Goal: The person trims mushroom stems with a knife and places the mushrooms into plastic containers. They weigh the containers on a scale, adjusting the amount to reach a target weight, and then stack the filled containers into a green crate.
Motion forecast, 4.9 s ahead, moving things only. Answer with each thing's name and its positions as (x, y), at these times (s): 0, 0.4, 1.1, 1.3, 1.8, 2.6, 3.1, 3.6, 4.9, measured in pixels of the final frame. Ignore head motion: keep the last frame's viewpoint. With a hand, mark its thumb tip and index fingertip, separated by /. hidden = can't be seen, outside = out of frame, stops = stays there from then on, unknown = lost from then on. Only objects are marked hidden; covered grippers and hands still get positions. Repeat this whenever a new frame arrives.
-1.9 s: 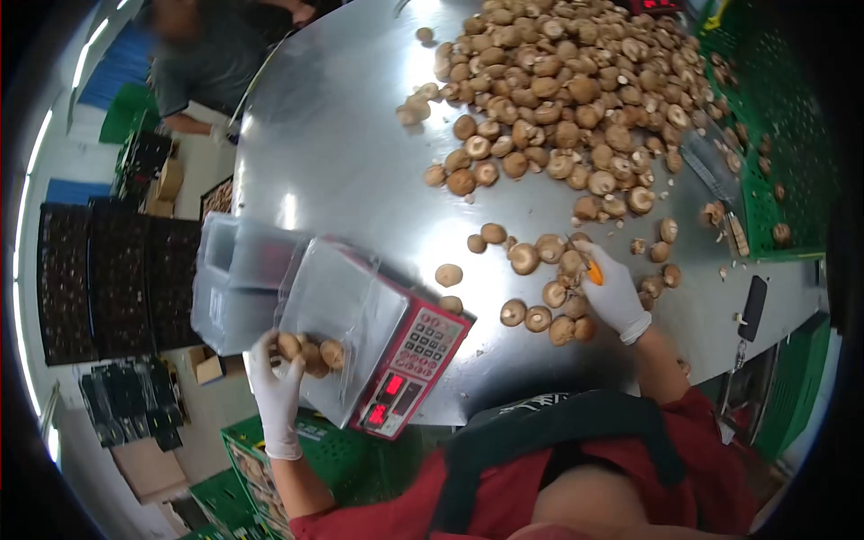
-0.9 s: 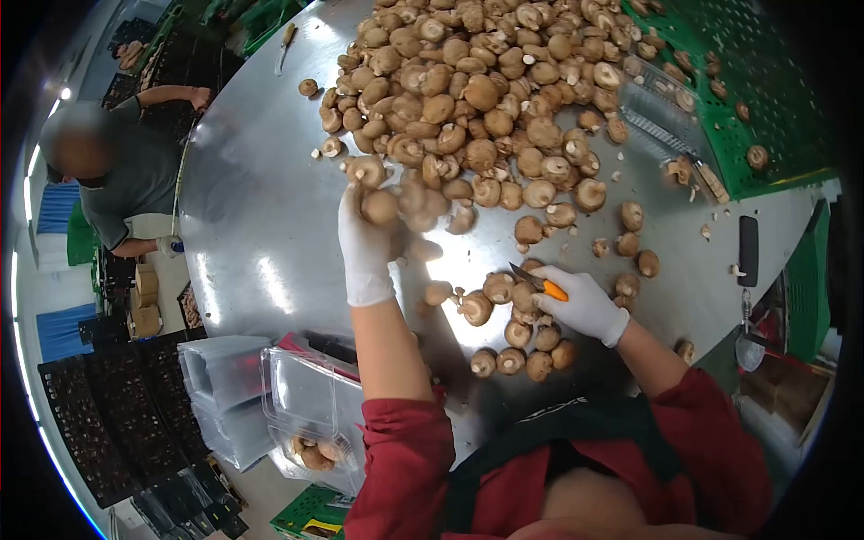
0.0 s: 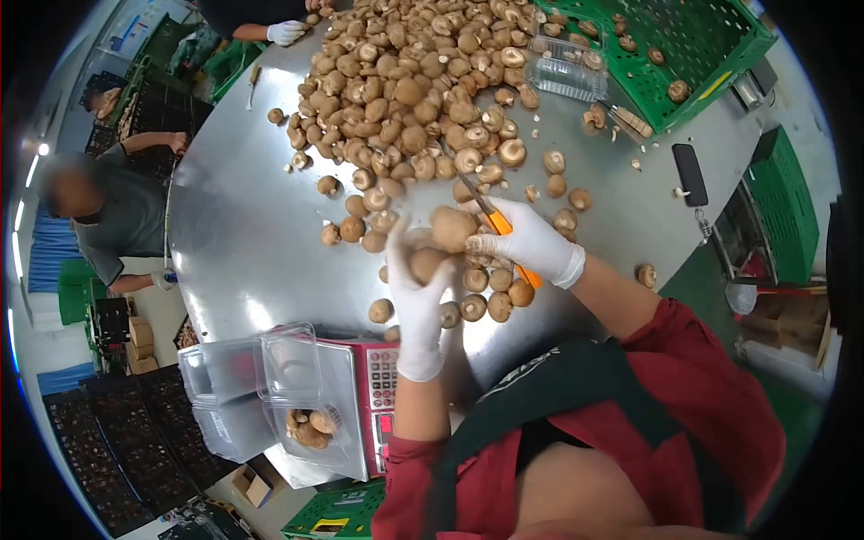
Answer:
orange utility knife: (498, 223) (498, 229) (479, 267) (479, 273) (474, 277) (466, 279) (547, 222) (595, 193) (535, 193)
brown shiitake mushroom: (429, 265) (412, 269) (407, 286) (405, 289) (394, 288) (298, 424) stops
brown shiitake mushroom: (454, 228) (450, 233) (440, 282) (440, 288) (436, 292) (421, 270) (426, 261) hidden hidden
left hand: (448, 266)/(412, 220) (386, 274)/(413, 249) (423, 304)/(396, 261) (405, 302)/(398, 265) (359, 295)/(387, 264) (302, 422)/(274, 423) (406, 277)/(378, 248) (441, 174)/(432, 151) (462, 224)/(449, 193)
right hand: (465, 241)/(459, 217) (468, 239)/(452, 224) (447, 291)/(433, 259) (453, 303)/(434, 271) (447, 303)/(436, 271) (452, 297)/(441, 271) (543, 232)/(520, 214) (582, 196)/(569, 180) (535, 192)/(502, 180)

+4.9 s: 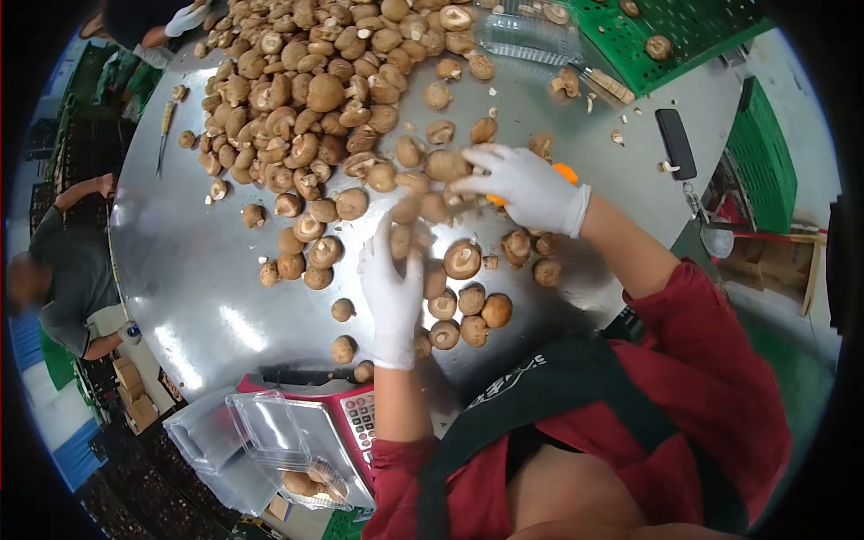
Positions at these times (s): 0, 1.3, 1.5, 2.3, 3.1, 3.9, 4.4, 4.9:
orange utility knife: (502, 197) (516, 263) (499, 283) (545, 229) (478, 295) (332, 103) (406, 235) (406, 282)
brown shiitake mushroom: (402, 240) (430, 291) (428, 300) (428, 307) (423, 297) (401, 274) (362, 295) (356, 336)
brown shiitake mushroom: hidden hidden hidden hidden hidden hidden (341, 240) (363, 307)
left hand: (415, 250)/(393, 216) (408, 283)/(442, 278) (401, 286)/(448, 279) (442, 320)/(417, 281) (455, 298)/(406, 287) (406, 272)/(395, 259) (359, 292)/(337, 265) (364, 324)/(333, 306)
right hand: (502, 195)/(458, 186) (508, 267)/(477, 228) (499, 278)/(458, 248) (545, 231)/(531, 195) (472, 300)/(449, 246) (334, 119)/(317, 91) (359, 220)/(376, 249) (380, 303)/(345, 255)

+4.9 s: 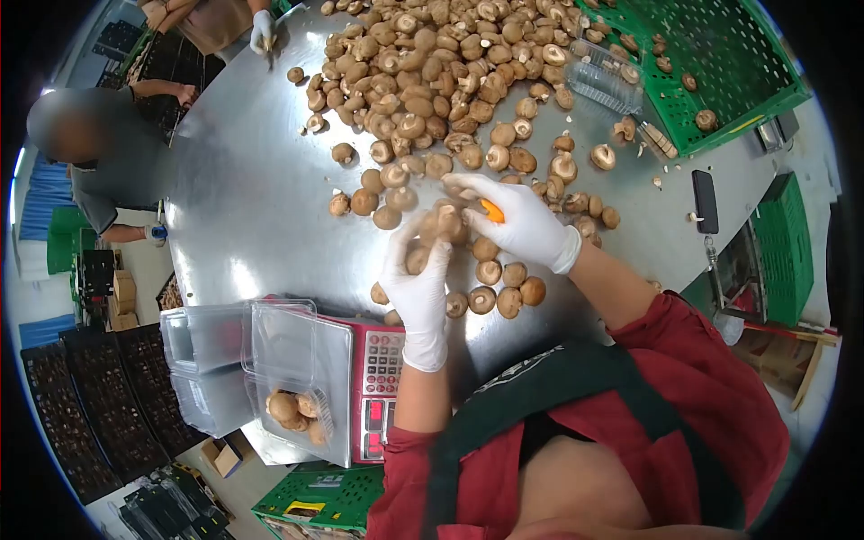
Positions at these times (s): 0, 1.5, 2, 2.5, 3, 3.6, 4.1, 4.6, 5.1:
orange utility knife: (490, 209) (527, 220) (531, 227) (661, 204) (598, 196) (621, 219) (698, 338) (685, 258) (607, 161)
brown shiitake mushroom: (420, 259) (387, 398) (295, 406) (284, 406) stops
bunch of brown mushrooms: hidden hidden hidden (520, 238) (536, 224) (585, 239) (672, 337) hidden hidden
left hand: (441, 239)/(418, 218) (400, 404)/(363, 375) (306, 407)/(275, 396) (491, 325)/(446, 280) (540, 284)/(502, 232) (595, 271)/(589, 232) (668, 360)/(684, 331) (461, 268)/(444, 239) (454, 204)/(439, 184)
right hand: (463, 221)/(450, 175) (522, 228)/(517, 203) (522, 236)/(516, 207) (649, 201)/(635, 174) (581, 173)/(563, 178) (607, 204)/(589, 204) (695, 320)/(683, 314) (680, 236)/(670, 225) (594, 129)/(578, 128)

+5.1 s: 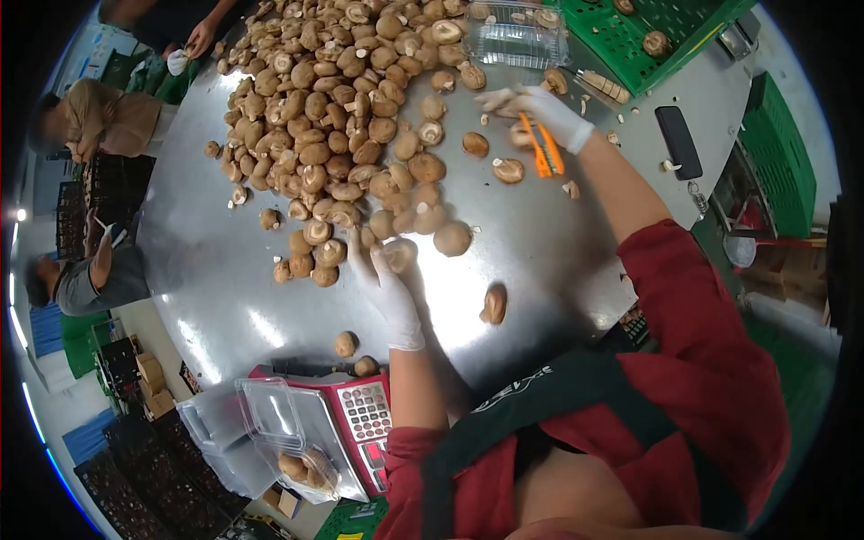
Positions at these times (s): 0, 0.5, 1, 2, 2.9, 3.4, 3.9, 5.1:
orange utility knife: (537, 139) (456, 166) (636, 239) (600, 107) (654, 279) (695, 305) (408, 89) (492, 187)
bunch of brown mushrooms: (419, 202) (443, 210) (589, 264) hidden hidden hidden hidden hidden
handful of brown mushrooms: hidden hidden hidden (520, 376) (628, 312) hidden hidden hidden
bunch of brown mushrooms: hidden hidden hidden hidden hidden hidden (338, 137) (405, 221)
left hand: (373, 251)/(354, 232) (408, 209)/(391, 182) (589, 238)/(588, 208) (520, 376)/(520, 352) (616, 337)/(618, 285) (549, 278)/(550, 235) (298, 149)/(265, 140) (422, 276)/(394, 247)
right hand: (509, 107)/(490, 112) (420, 168)/(427, 185) (609, 212)/(610, 228) (587, 111)/(588, 88) (642, 299)/(633, 267) (686, 302)/(676, 281) (408, 101)/(367, 90) (462, 199)/(425, 185)

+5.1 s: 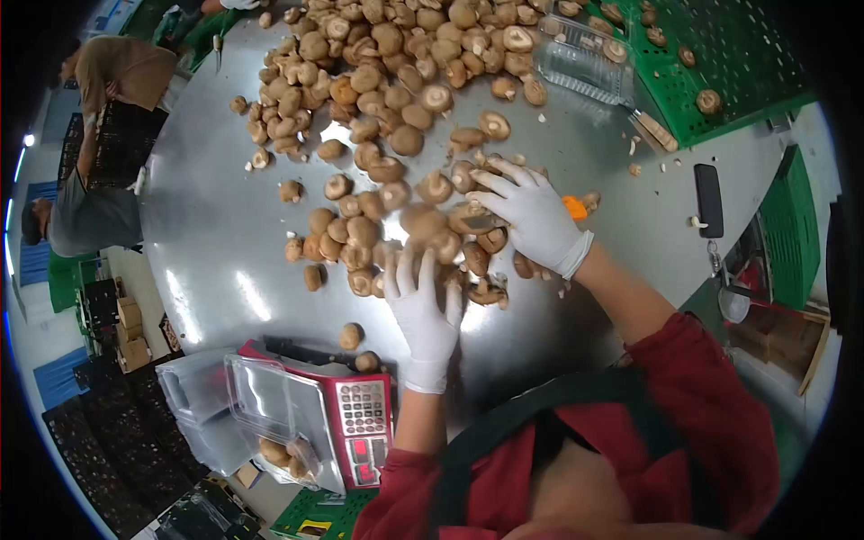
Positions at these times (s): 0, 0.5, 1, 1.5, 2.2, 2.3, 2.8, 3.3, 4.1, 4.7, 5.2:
orange utility knife: (540, 211) (636, 238) (616, 232) (545, 285) (502, 319) (509, 312) (461, 235) (505, 257) (491, 305) (528, 286) (548, 225)
bunch of brown mushrooms: (445, 227) (464, 236) (464, 236) hidden hidden hidden hidden hidden hidden hidden hidden
brown shiitake mushroom: hidden hidden (457, 211) (431, 277) (462, 320) (465, 326) (426, 334) (451, 309) (442, 334) stops
brown shiitake mushroom: hidden hidden hidden hidden (454, 259) (454, 259) (447, 253) (470, 295) (442, 307) (458, 319) (420, 313)
left hand: (452, 285)/(429, 251) (440, 304)/(438, 301) (473, 236)/(459, 194) (421, 314)/(422, 257) (463, 345)/(472, 306) (471, 354)/(476, 314) (424, 332)/(434, 316) (488, 313)/(454, 260) (406, 314)/(434, 286) (486, 330)/(435, 290) (425, 315)/(389, 287)
right hand: (507, 216)/(474, 194) (626, 223)/(615, 204) (596, 222)/(584, 213) (538, 286)/(526, 258) (501, 319)/(483, 293) (513, 306)/(497, 280) (456, 241)/(458, 224) (485, 275)/(476, 274) (491, 306)/(475, 266) (529, 289)/(515, 253) (539, 237)/(538, 226)

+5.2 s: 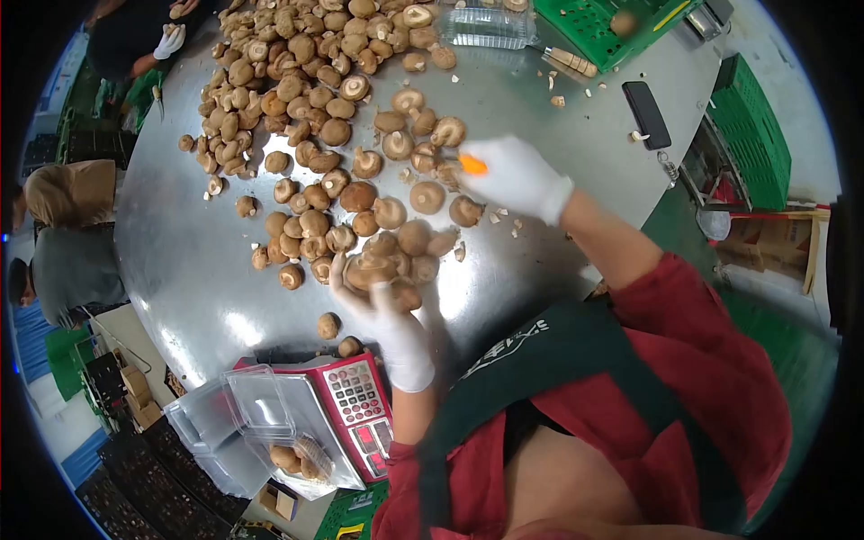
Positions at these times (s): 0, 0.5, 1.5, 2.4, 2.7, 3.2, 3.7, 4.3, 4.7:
orange utility knife: (471, 165) (399, 120) (382, 292) (661, 260) (560, 219) (459, 225) (444, 222) (435, 246) (424, 291)
brown shiitake mushroom: (404, 296) (377, 299) hidden (283, 457) stops
brown shiitake mushroom: (367, 271) (341, 271) hidden hidden hidden hidden hidden hidden hidden
brown shiitake mushroom: hidden (383, 121) (360, 321) (629, 277) hidden hidden hidden hidden hidden
brown shiitake mushroom: hidden hidden hidden (368, 279) (368, 279) (387, 264) (342, 327) (389, 314) (396, 341)
brown shiitake mushroom: hidden hidden hidden (441, 242) (441, 242) (441, 242) (441, 242) (424, 264) (399, 308)
left hand: (374, 274)/(339, 257) (353, 273)/(333, 250) (390, 338)/(335, 314) (256, 477)/(241, 476) (367, 324)/(353, 301) (386, 284)/(368, 251) (319, 356)/(318, 318) (383, 303)/(381, 291) (367, 344)/(375, 315)
right hand: (465, 177)/(463, 169) (398, 134)/(394, 127) (360, 335)/(368, 310) (649, 273)/(645, 257) (546, 232)/(540, 211) (449, 243)/(440, 222) (435, 236)/(425, 215) (422, 263)/(410, 244) (398, 309)/(411, 309)

